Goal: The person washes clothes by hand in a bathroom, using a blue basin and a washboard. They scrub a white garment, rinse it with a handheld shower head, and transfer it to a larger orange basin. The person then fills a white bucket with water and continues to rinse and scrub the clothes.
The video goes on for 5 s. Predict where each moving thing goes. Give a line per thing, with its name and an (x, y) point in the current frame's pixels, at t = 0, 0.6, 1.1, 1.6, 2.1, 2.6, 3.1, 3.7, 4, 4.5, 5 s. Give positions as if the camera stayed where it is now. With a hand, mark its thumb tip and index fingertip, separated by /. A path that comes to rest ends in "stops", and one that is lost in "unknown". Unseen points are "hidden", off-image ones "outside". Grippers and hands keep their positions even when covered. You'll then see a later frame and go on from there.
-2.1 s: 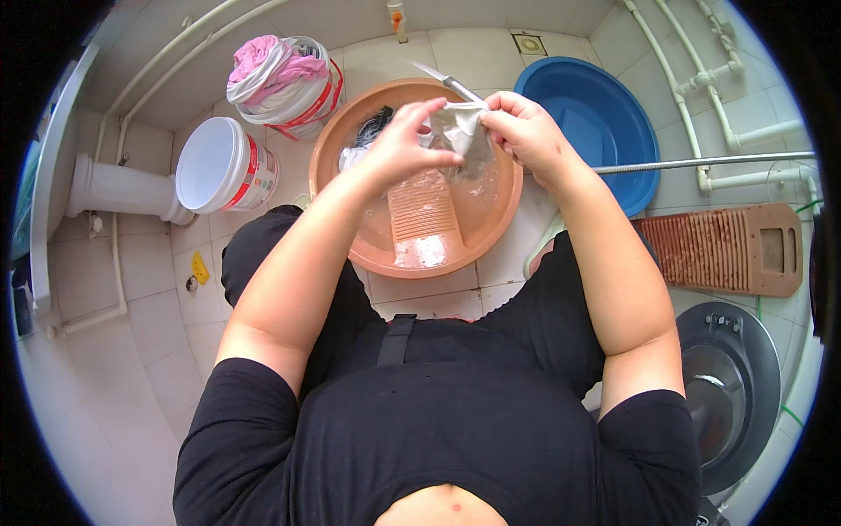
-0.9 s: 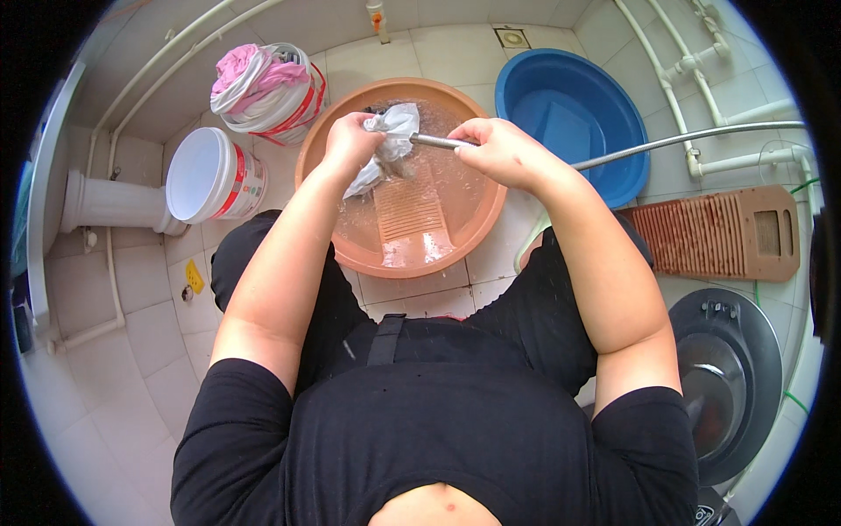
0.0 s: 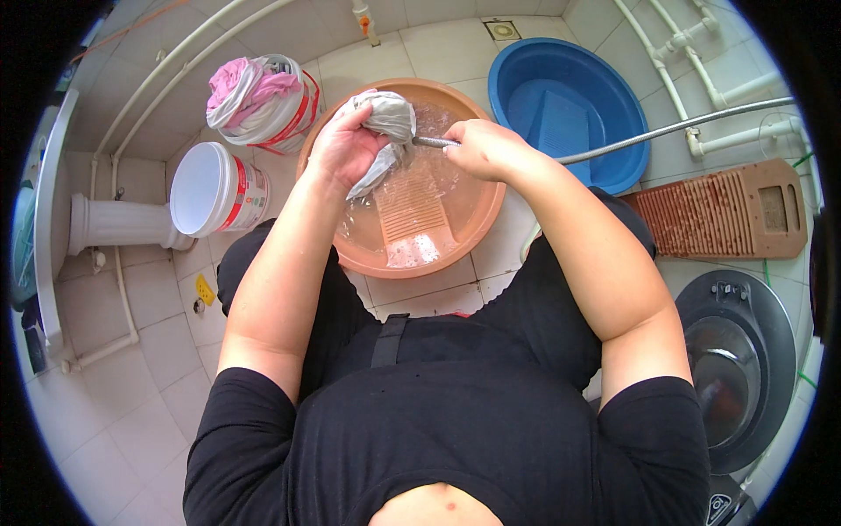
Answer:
metal shower hose: (435, 142) (562, 164) (421, 119) (427, 123) (438, 130) (424, 144) (397, 142) (336, 168) (331, 164) (302, 158) (303, 179)
small light grey cloth: (388, 117) (412, 155) (401, 152) (378, 137) (361, 133) (226, 204) (247, 220) (235, 249) (220, 261) (214, 281) (210, 278)
white plastic bucket with red and blue label: (218, 191) (218, 191) (218, 191) (218, 191) (218, 191) (212, 190) (223, 192) (215, 199) (194, 212) (181, 220) (198, 208)
left hand: (367, 103)/(379, 90) (400, 127)/(426, 144) (384, 124)/(398, 121) (350, 114)/(365, 112) (329, 114)/(331, 109) (205, 179)/(217, 184) (221, 203)/(241, 206) (220, 231)/(207, 241) (207, 239)/(193, 249) (202, 253)/(182, 257) (197, 251)/(183, 253)
right hand: (454, 151)/(453, 144) (422, 137)/(415, 130) (434, 124)/(432, 116) (454, 126)/(450, 125) (462, 136)/(458, 132) (448, 150)/(447, 141) (423, 147)/(417, 141) (364, 165)/(353, 160) (359, 161)/(352, 158) (340, 154)/(326, 151) (338, 168)/(323, 171)

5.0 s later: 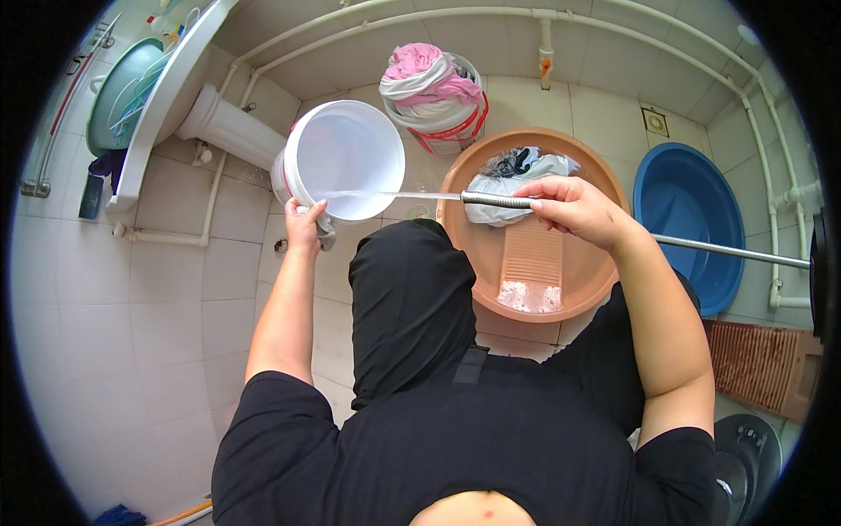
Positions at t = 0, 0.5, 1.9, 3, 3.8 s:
metal shower hose: (497, 200) (503, 192) (523, 187) (533, 199) (558, 186)
small light grey cloth: (325, 231) hidden hidden (351, 239) (295, 202)
white plastic bucket with red and blue label: (338, 162) (263, 171) (253, 177) (340, 205) (342, 208)
left hand: (325, 201)/(307, 195) (304, 215)/(281, 200) (299, 208)/(271, 200) (327, 230)/(342, 224) (256, 191)/(273, 184)
right hand: (534, 208)/(515, 201) (536, 201)/(517, 194) (551, 198)/(538, 194) (555, 209)/(548, 205) (577, 195)/(571, 183)

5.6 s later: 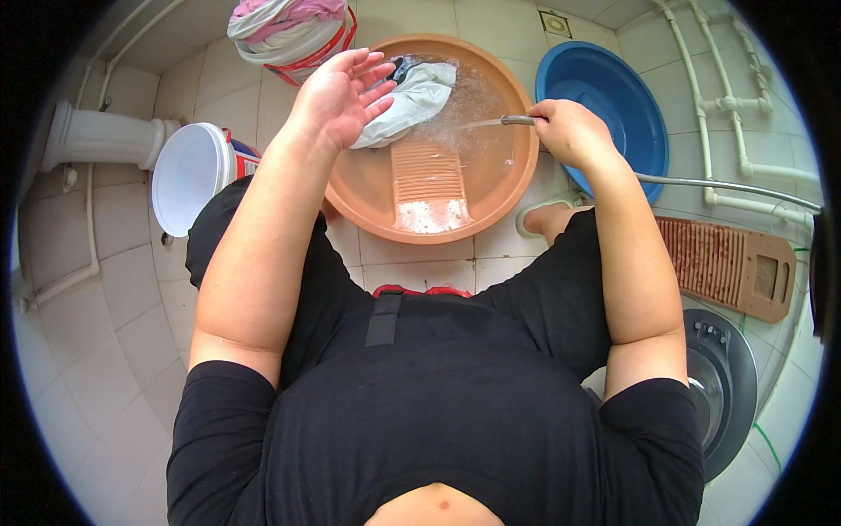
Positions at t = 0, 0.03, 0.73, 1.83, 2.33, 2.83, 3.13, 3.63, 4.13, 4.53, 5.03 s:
metal shower hose: (519, 120) (520, 119) (521, 115) (518, 116) (516, 118) (536, 124) (541, 133) (539, 140) (531, 143) (526, 139) (529, 129)
white shirt with dark green trim: (409, 101) (409, 101) (409, 101) (409, 101) (409, 101) (412, 91) (406, 103) (419, 143) (405, 154) (433, 145) (426, 49)
left hand: (363, 52)/(383, 57) (364, 52)/(383, 58) (373, 55)/(390, 60) (371, 59)/(386, 65) (371, 63)/(385, 69) (391, 110)/(375, 101) (397, 141)/(386, 126) (398, 124)/(396, 112) (371, 137)/(350, 131) (427, 169)/(413, 137) outside
right hand: (542, 120)/(535, 114) (543, 120)/(536, 114) (543, 120)/(536, 113) (537, 123)/(532, 116) (537, 124)/(531, 117) (560, 138)/(546, 126) (565, 149)/(553, 138) (563, 159)/(553, 144) (556, 163)/(546, 148) (550, 157)/(539, 145) (549, 143)/(538, 130)

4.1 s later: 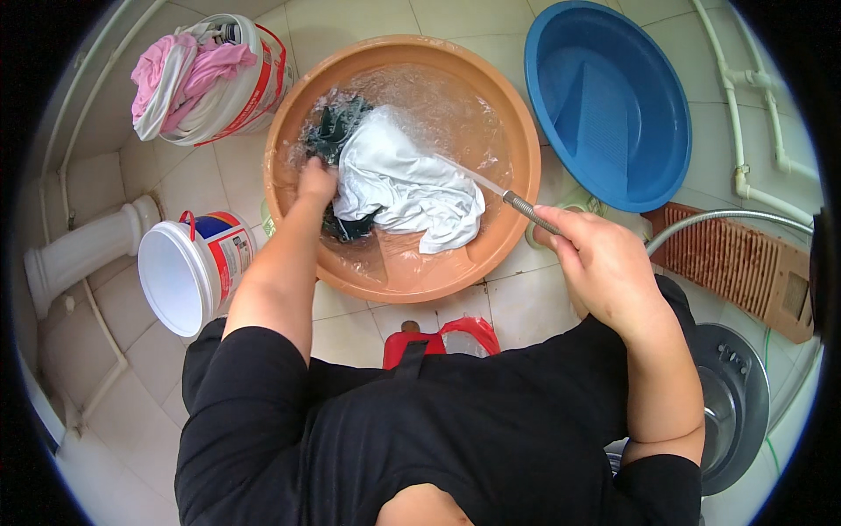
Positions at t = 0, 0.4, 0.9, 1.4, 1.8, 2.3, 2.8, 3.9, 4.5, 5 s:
white shirt with dark green trim: (388, 178) (412, 174) (319, 188) (344, 146) (373, 137) (365, 112) (354, 128) (351, 148) (384, 143) (364, 140)
left hand: (344, 169)/(322, 164) (412, 205)/(388, 167) (199, 111)/(221, 79) (187, 65)/(216, 53) (371, 165)/(342, 164) (380, 160)/(376, 148) (360, 201)/(343, 195) (298, 131)/(273, 120) (420, 207)/(420, 163) (387, 198)/(380, 161)
right hand: (561, 239)/(547, 214) (552, 240)/(537, 218) (550, 220)/(534, 190) (562, 219)/(544, 193) (573, 236)/(560, 212) (565, 238)/(556, 215) (548, 240)/(533, 218) (556, 226)/(539, 204) (564, 242)/(552, 222) (563, 239)/(554, 221)

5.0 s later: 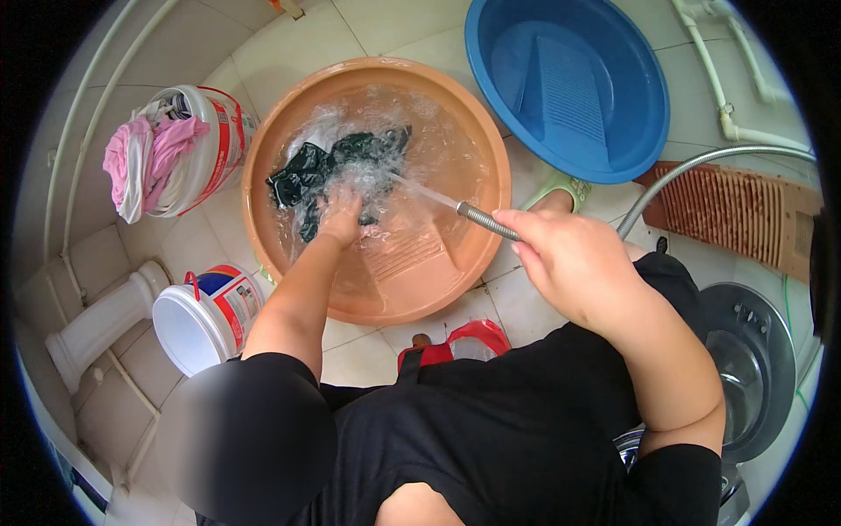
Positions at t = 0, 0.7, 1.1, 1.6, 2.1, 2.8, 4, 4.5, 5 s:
metal shower hose: (488, 221) (451, 217) (441, 207) (478, 218) (486, 227) (470, 236) (475, 200) (483, 222) (479, 224)
white shirt with dark green trim: (335, 171) (312, 214) (42, 351) (318, 195) (334, 171) (331, 183) (327, 197) (336, 173) (333, 171)
left hand: (370, 221)/(356, 188) (273, 244)/(271, 231) unknown
right hand: (524, 244)/(513, 225) (487, 229)/(468, 210) (479, 220)/(459, 194) (517, 233)/(497, 211) (524, 248)/(509, 227) (510, 249)/(496, 231) (511, 216)/(498, 195) (520, 247)/(508, 222) (519, 249)/(507, 227)

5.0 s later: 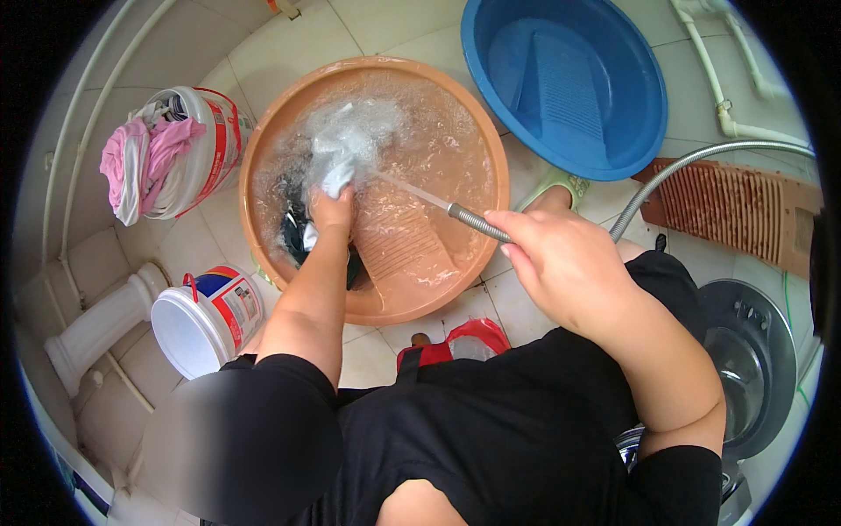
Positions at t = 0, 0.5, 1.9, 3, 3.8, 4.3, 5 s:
metal shower hose: (478, 222) (480, 195) (395, 331) (553, 308) (492, 278) (490, 265) (586, 110)
white shirt with dark green trim: (331, 171) (322, 188) (325, 146) (375, 186) (400, 181) (360, 175) outside
left hand: (362, 194)/(338, 195) (311, 209)/(301, 192) (169, 247)/(226, 193) (273, 234)/(294, 222) (303, 216)/(335, 197) (228, 236)/(271, 207) unknown
right hand: (519, 247)/(506, 225) (512, 218)/(490, 198) (313, 201)/(273, 220) (332, 258)/(333, 236) (379, 212)/(395, 228) (398, 178)/(396, 206) (590, 128)/(592, 125)

